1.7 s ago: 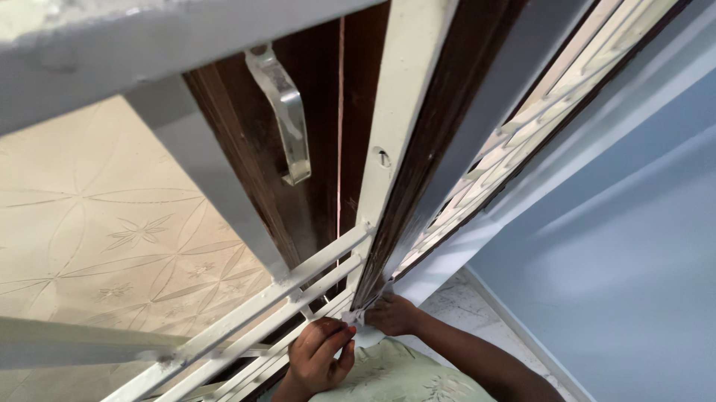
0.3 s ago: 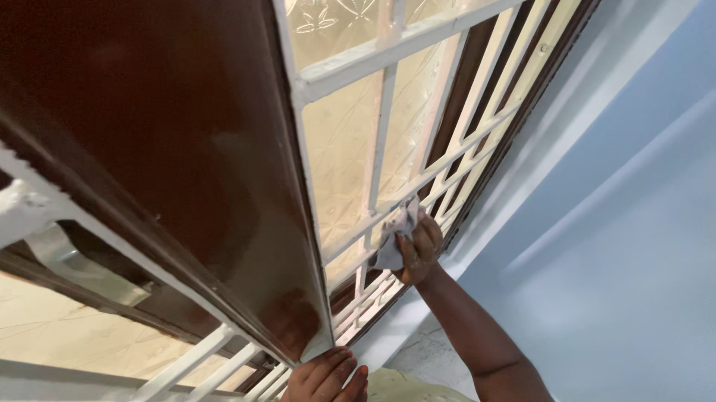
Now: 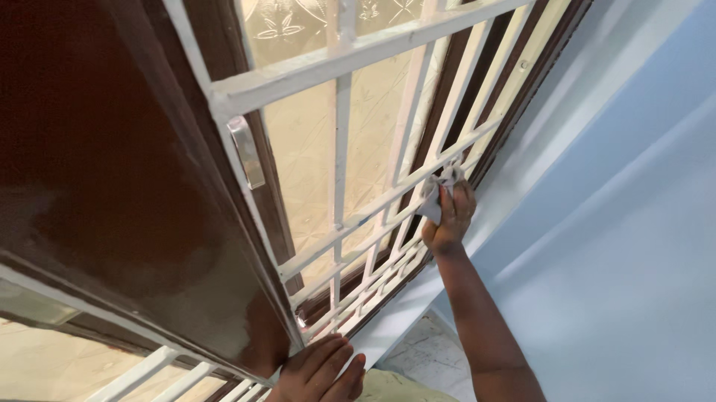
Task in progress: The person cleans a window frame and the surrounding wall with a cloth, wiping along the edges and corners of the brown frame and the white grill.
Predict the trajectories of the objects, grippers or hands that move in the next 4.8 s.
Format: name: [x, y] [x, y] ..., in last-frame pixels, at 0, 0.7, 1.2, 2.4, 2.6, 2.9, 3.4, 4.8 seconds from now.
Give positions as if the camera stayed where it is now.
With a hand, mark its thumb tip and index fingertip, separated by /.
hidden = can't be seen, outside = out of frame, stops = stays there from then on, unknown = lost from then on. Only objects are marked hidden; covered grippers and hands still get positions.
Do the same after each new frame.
grey cloth: [440, 191] [379, 240] [458, 185] [441, 213] [448, 194] [420, 243] [420, 261] [407, 280]
left hand: [360, 362]/[356, 356] [381, 333]/[381, 317] [390, 334]/[388, 318] [384, 323]/[381, 306] [384, 328]/[383, 311] [388, 333]/[386, 314] [383, 324]/[382, 306] [392, 325]/[390, 305]
right hand: [432, 210]/[442, 187] [354, 252]/[370, 244] [447, 199]/[457, 182] [427, 225]/[422, 213] [438, 210]/[437, 198] [426, 252]/[419, 241] [415, 276]/[409, 263] [405, 291]/[402, 284]

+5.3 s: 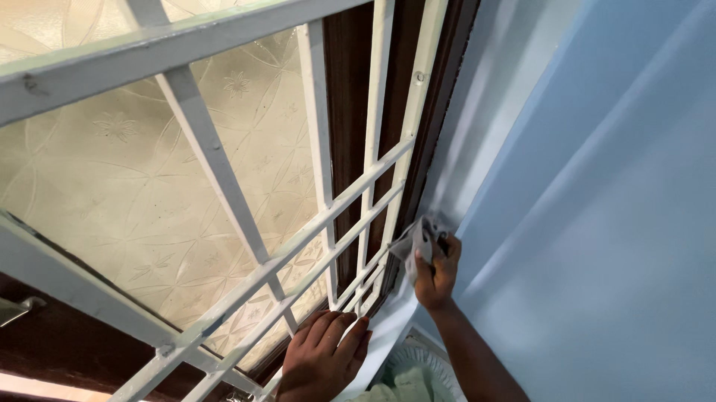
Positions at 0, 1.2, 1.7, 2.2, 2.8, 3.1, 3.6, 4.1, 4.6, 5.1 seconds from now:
grey cloth: [420, 241] [333, 246] [332, 266] [302, 259] [320, 296] [331, 327] [343, 344] [354, 340] [331, 342] [357, 259]
left hand: [367, 332]/[362, 318] [368, 349]/[367, 345] [359, 350]/[353, 356] [334, 362]/[328, 352] [329, 384]/[323, 370] [325, 392]/[319, 375] [326, 389]/[318, 378] [328, 391]/[321, 382] [345, 386]/[342, 375] [361, 372]/[357, 366]
right hand: [419, 254]/[421, 240] [318, 282]/[321, 253] [336, 292]/[335, 259] [281, 311]/[287, 261] [309, 327]/[311, 301] [321, 355]/[320, 331] [330, 375]/[321, 358] [340, 380]/[322, 376] [336, 351]/[320, 342] [359, 267]/[356, 259]

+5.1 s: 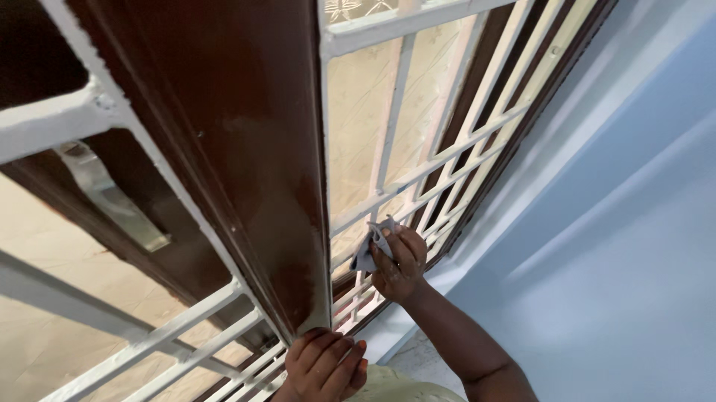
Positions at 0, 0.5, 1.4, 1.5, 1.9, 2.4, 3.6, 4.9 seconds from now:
grey cloth: [375, 245] [440, 201] [503, 164] [496, 172] [449, 223] [418, 278] [418, 256] [366, 312]
left hand: [361, 349]/[358, 343] [374, 354]/[372, 345] [384, 332]/[379, 328] [384, 335]/[379, 329] [371, 317]/[363, 308] [370, 319]/[365, 309] [374, 327]/[367, 316] [391, 355]/[389, 344]
right hand: [375, 253]/[373, 244] [439, 205]/[441, 191] [485, 175]/[499, 163] [478, 182]/[489, 166] [438, 240]/[440, 223] [412, 295]/[410, 278] [413, 269]/[415, 256] [360, 336]/[358, 322]

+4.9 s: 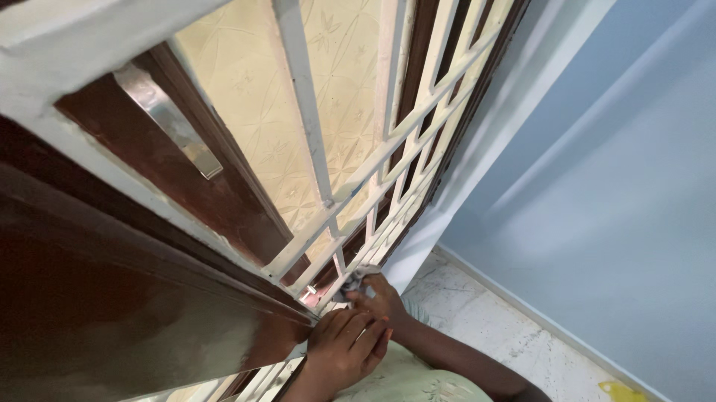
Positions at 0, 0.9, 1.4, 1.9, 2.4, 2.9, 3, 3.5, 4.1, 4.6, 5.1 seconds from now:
grey cloth: [357, 281] [439, 198] [419, 221] [421, 214] [404, 235] [404, 241] [406, 235] [399, 234] [399, 238] [387, 253] [375, 271]
left hand: [385, 331]/[381, 322] [382, 334]/[378, 319] [386, 338]/[385, 320] [389, 336]/[384, 322] [388, 329]/[384, 315] [401, 325]/[399, 311] [402, 324]/[399, 311] [389, 322]/[389, 309] [389, 323]/[387, 310] [390, 323]/[388, 312] [376, 324]/[375, 314]
right hand: [354, 306]/[350, 293] [442, 207]/[444, 193] [422, 218]/[426, 198] [413, 214]/[416, 200] [402, 233]/[404, 224] [410, 230]/[404, 217] [407, 229]/[404, 216] [395, 238]/[395, 231] [388, 245]/[389, 239] [380, 257]/[385, 254] [382, 274]/[379, 260]

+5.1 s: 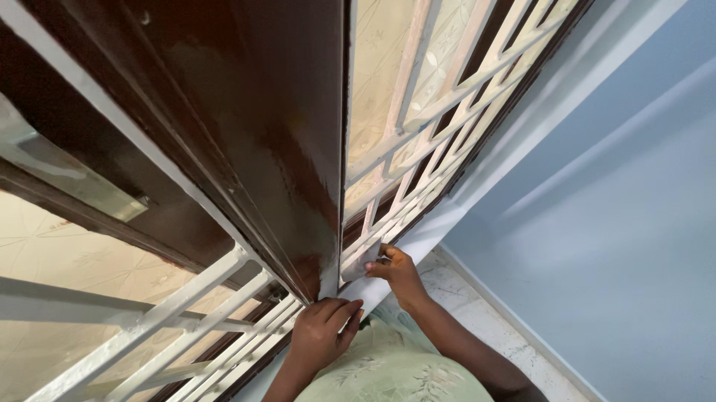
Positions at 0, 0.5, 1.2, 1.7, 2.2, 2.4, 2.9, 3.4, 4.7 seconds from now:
grey cloth: [362, 262] [363, 263] [354, 273] [348, 279] [383, 257] [397, 237] [439, 226] [403, 239] [309, 305]
left hand: [358, 314]/[358, 304] [359, 311]/[359, 302] [371, 318]/[368, 309] [377, 319]/[372, 309] [383, 317]/[381, 309] [381, 317]/[380, 306] [377, 313]/[375, 301] [382, 313]/[379, 303] [284, 386]/[281, 373]
right hand: [369, 265]/[368, 252] [356, 266]/[360, 264] [352, 296]/[347, 277] [348, 307]/[342, 286] [379, 272]/[374, 264] [401, 252]/[394, 240] [439, 234]/[447, 225] [396, 249]/[404, 233] [309, 313]/[320, 288]

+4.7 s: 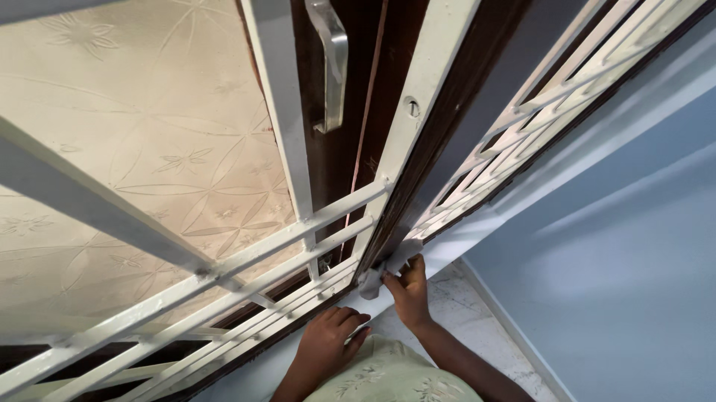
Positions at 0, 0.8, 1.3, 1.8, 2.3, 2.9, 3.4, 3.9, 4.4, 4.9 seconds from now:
grey cloth: [387, 268] [396, 129] [380, 211] [384, 225] [393, 151] [177, 227] [65, 343] [166, 337] [238, 335] [218, 328]
left hand: [367, 332]/[365, 321] [341, 316]/[335, 307] [320, 288]/[311, 275] [286, 229]/[255, 210] [280, 224]/[259, 198] [144, 362]/[121, 350] outside outside/[120, 393] outside/[139, 386] outside/[134, 391]
right hand: [386, 275]/[399, 254] [378, 175]/[393, 124] [372, 232]/[377, 209] [381, 248]/[379, 222] [381, 183]/[393, 143] [166, 264]/[123, 255] [65, 395]/[3, 389] [159, 380]/[126, 372] [234, 383]/[209, 375] [212, 375]/[190, 371]

